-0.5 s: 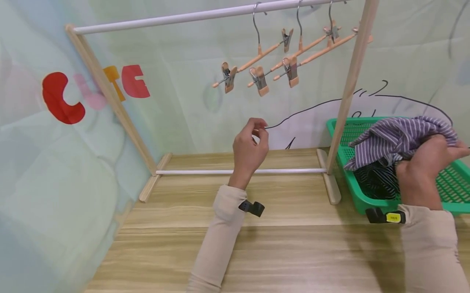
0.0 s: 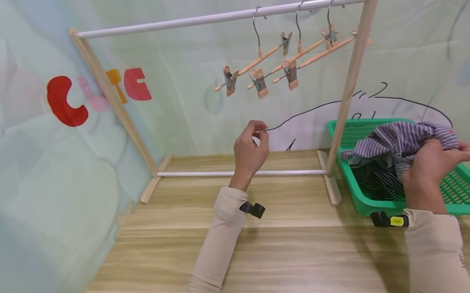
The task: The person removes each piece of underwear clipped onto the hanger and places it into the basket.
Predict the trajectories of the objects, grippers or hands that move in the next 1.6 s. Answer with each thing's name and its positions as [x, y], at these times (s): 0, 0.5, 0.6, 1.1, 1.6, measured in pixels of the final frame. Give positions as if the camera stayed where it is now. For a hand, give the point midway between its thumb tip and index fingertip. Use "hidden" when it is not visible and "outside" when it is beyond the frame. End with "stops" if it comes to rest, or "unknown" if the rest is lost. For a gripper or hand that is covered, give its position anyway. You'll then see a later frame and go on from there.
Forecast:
purple striped underwear: hidden hidden [392, 146] [378, 151] [365, 156]

